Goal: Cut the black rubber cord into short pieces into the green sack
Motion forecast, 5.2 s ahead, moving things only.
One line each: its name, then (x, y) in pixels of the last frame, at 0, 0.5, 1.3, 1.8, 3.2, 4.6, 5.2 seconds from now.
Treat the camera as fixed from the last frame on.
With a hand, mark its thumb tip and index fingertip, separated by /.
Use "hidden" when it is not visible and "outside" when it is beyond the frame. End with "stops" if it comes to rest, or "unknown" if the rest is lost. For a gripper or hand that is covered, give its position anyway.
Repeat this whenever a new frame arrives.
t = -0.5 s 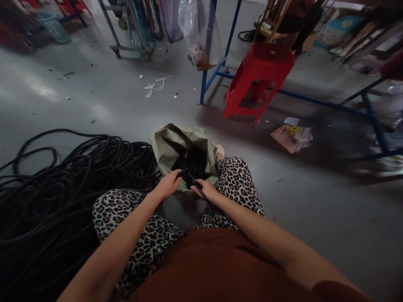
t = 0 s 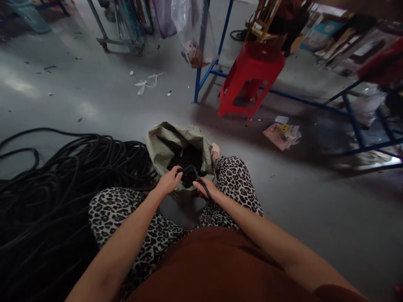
long black rubber cord: (181, 169) (179, 171) (178, 174) (180, 177) stops
left hand: (181, 173)/(181, 169) (180, 173)/(180, 170) (179, 176)/(179, 172) (180, 179)/(182, 175) (177, 180)/(178, 178) (180, 180)/(182, 178) (179, 180)/(181, 176)
right hand: (192, 183)/(194, 182) (189, 185)/(191, 183) (185, 184)/(189, 182) (184, 185)/(188, 185) (187, 182)/(193, 189) stops

